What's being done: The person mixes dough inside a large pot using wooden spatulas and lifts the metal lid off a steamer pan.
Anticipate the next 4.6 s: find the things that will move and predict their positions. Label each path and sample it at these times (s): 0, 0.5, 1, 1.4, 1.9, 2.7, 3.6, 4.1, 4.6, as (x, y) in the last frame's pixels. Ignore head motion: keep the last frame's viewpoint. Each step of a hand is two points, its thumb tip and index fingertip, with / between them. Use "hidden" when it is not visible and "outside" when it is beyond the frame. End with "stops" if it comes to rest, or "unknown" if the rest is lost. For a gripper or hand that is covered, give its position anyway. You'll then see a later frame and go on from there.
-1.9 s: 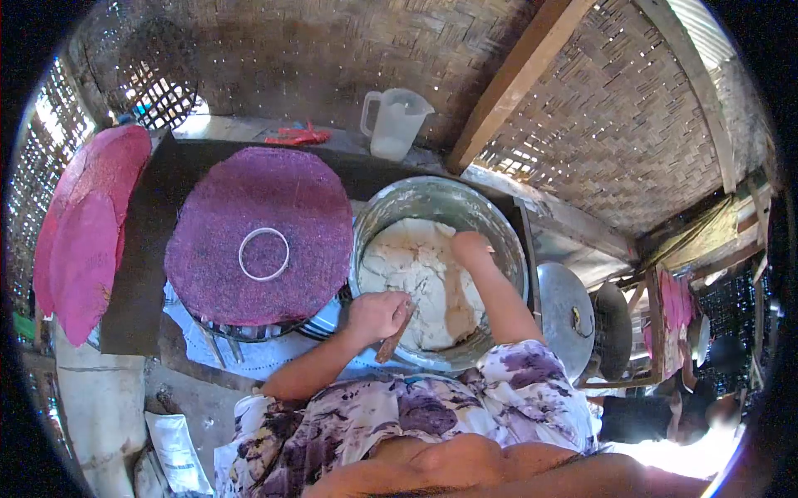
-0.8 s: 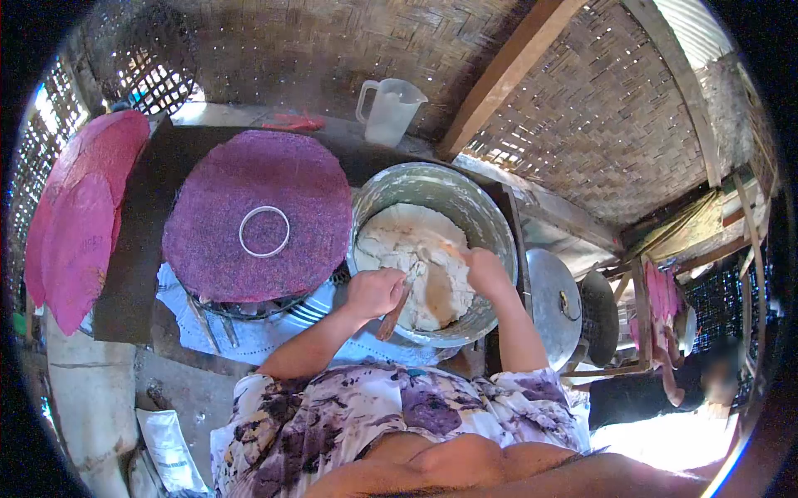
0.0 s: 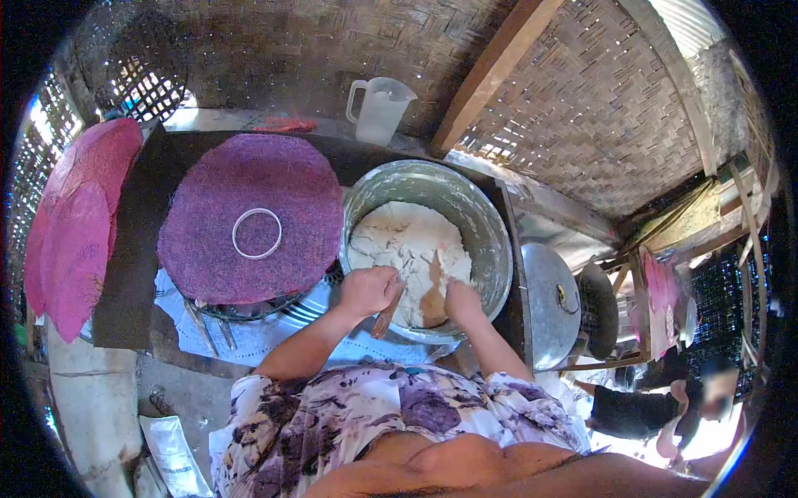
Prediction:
light orange-brown spatula: (441, 279) (433, 266) (422, 245) (443, 257) (436, 219) (481, 229) (492, 255) (463, 272) (473, 271)
right hand: (454, 289)/(452, 286) (448, 284)/(441, 272) (436, 257)/(435, 256) (455, 265)/(456, 264) (435, 218)/(449, 219) (490, 230)/(490, 231) (499, 260)/(499, 261) (470, 279)/(472, 278) (482, 268)/(486, 267)

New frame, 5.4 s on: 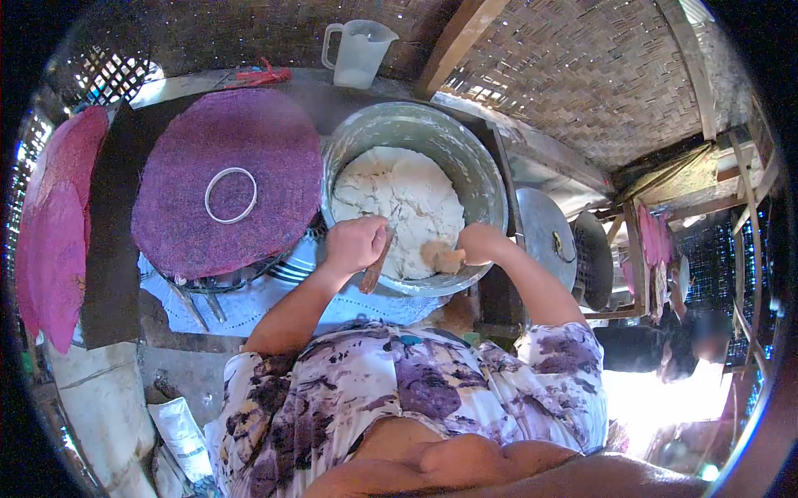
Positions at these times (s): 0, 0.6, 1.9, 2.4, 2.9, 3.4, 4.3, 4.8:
light orange-brown spatula: (458, 256) (470, 246) (432, 232) (460, 230) (466, 200) (456, 216) (471, 173) (455, 161)
right hand: (473, 255)/(471, 252) (479, 248)/(483, 245) (444, 234)/(448, 232) (466, 234)/(469, 231) (475, 200)/(483, 194) (462, 219)/(470, 211) (474, 177)/(490, 169) (461, 163)/(475, 172)

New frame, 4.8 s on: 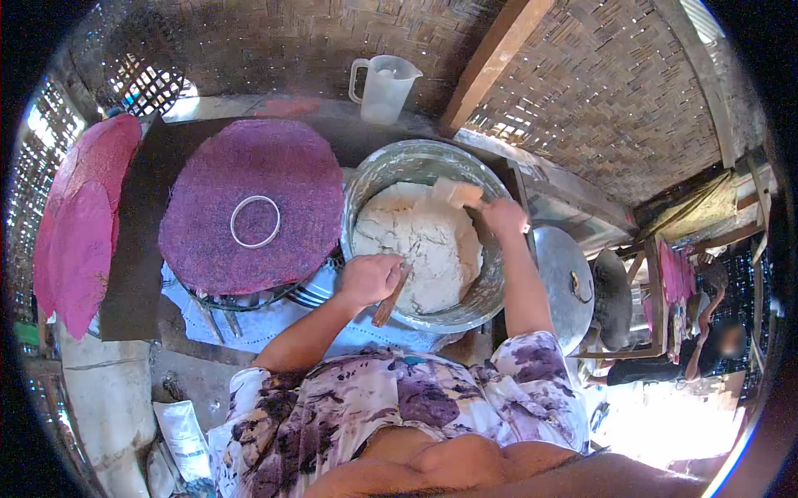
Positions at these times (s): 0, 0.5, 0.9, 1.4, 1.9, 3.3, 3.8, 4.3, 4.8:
light orange-brown spatula: (474, 200) (443, 199) (429, 212) (452, 209) (514, 216) (494, 254) stops
right hand: (480, 203)/(494, 212) (444, 204)/(460, 205) (429, 215)/(448, 213) (451, 211)/(474, 214) (522, 219)/(534, 219) (441, 391)/(458, 379) (419, 418)/(430, 411) (383, 468)/(384, 469) (402, 449)/(404, 448)

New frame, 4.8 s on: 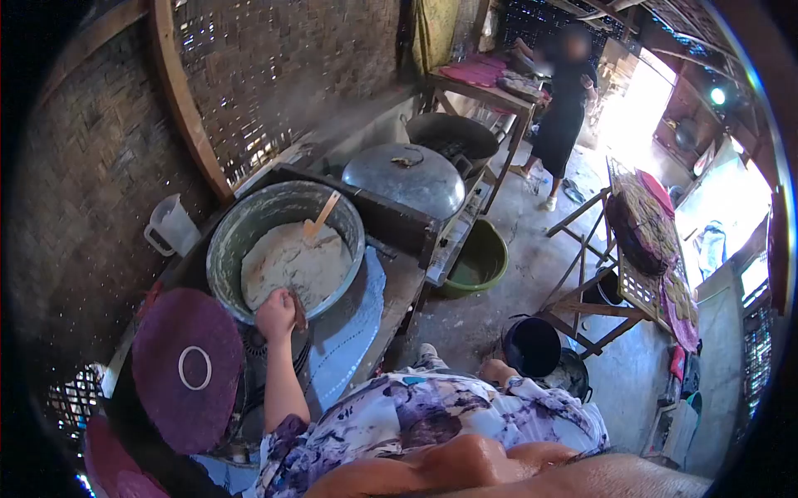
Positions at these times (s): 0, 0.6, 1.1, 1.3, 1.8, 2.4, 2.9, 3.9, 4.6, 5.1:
left hand: (286, 294)/(283, 291) (281, 295)/(277, 294) (275, 289)/(270, 287) (272, 292)/(266, 293) (270, 293)/(265, 293) (271, 295)/(266, 296) (276, 289)/(272, 291) stops
right hand: (480, 377)/(482, 375) (476, 298)/(478, 299) (477, 187)/(476, 192) (457, 151)/(457, 159) (405, 165)/(404, 157) (419, 209)/(416, 206) (427, 197)/(424, 199) (431, 222)/(415, 206) (422, 227)/(414, 208) (431, 218)/(419, 204)

